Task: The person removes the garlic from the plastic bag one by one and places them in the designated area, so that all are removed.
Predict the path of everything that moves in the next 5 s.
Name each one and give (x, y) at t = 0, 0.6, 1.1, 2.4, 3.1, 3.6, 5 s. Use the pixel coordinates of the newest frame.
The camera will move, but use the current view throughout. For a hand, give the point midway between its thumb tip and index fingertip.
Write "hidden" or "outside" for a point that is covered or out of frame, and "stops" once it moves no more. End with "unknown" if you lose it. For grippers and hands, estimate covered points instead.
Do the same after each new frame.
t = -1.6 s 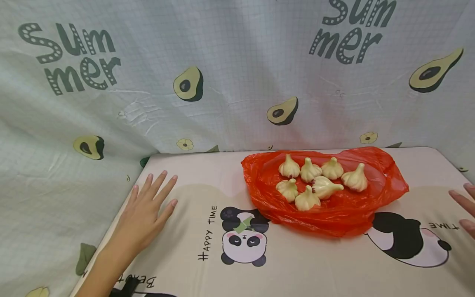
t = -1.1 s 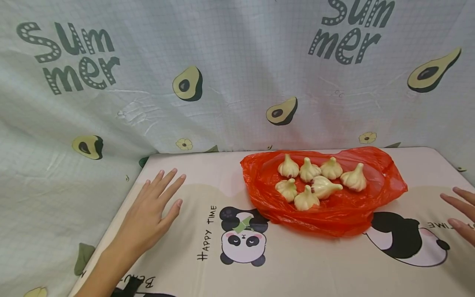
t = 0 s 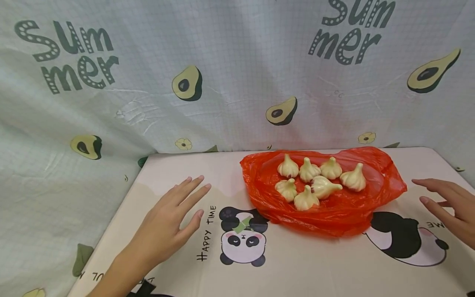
left hand: (203, 199) (236, 202) (249, 188) (275, 182) (285, 177) (287, 181) (292, 192)
right hand: (409, 190) (394, 182) (382, 181) (366, 183) (369, 179) (368, 178) (370, 175)

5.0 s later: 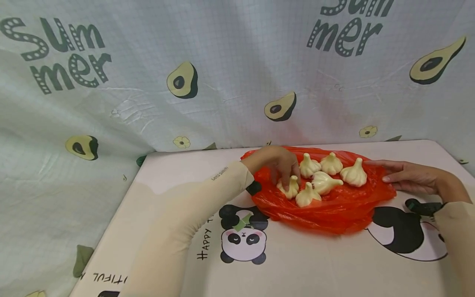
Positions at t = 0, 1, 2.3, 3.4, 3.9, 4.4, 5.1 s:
white garlic bulb: (289, 187) (287, 188) (274, 167) (249, 182) (240, 181) (229, 176) (219, 172)
left hand: (292, 189) (291, 185) (278, 162) (251, 178) (241, 176) (231, 171) (221, 167)

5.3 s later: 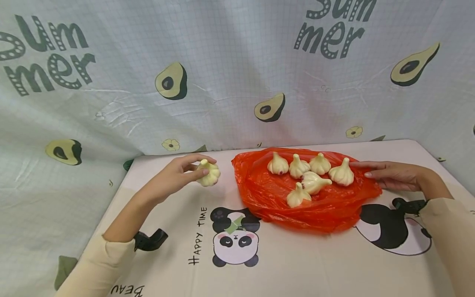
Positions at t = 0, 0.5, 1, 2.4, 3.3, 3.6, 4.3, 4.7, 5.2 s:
white garlic bulb: (208, 173) (202, 172) (194, 170) (176, 175) stops
left hand: (209, 169) (204, 168) (195, 166) (174, 170) (182, 158) (204, 161) (234, 177) (244, 186) (251, 188)

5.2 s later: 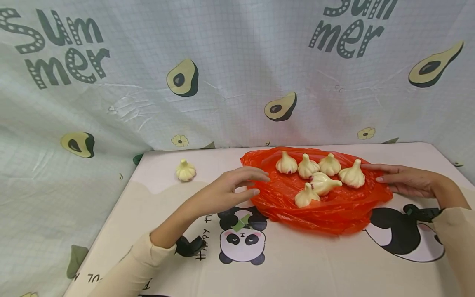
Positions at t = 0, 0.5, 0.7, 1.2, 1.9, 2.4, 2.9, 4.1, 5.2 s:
white garlic bulb: (307, 196) (307, 196) (307, 196) (307, 196) (307, 196) (309, 196) (311, 196) (293, 185) (269, 194)
left hand: (261, 188) (266, 184) (270, 183) (285, 179) (301, 193) (313, 200) (314, 200) (302, 179) (273, 191)

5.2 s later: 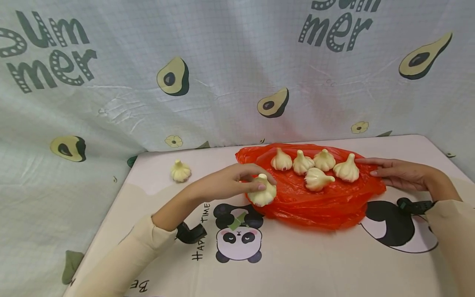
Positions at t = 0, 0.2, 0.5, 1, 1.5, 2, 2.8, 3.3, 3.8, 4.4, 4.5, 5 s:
white garlic bulb: (262, 191) (255, 192) (247, 194) (233, 194) (224, 194) (220, 192) (205, 179) (202, 176) (198, 174) (196, 170) stops
left hand: (267, 188) (259, 188) (250, 190) (236, 190) (227, 188) (222, 187) (207, 175) (205, 172) (200, 169) (195, 163) stops

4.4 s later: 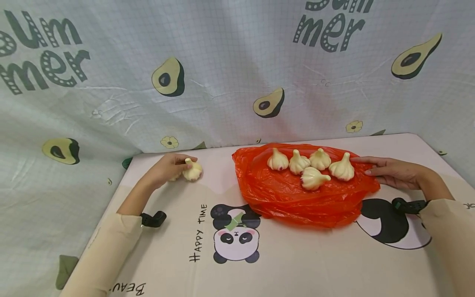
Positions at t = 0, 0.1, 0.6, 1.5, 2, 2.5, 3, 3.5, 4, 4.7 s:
white garlic bulb: (278, 160) (278, 160) (278, 160) (278, 160) (278, 160) (278, 160) (278, 160) (278, 161) (279, 164) (281, 170)
left hand: (191, 164) (191, 163) (189, 161) (195, 157) (219, 160) (254, 166) (276, 154) (275, 147) (276, 159) (282, 162)

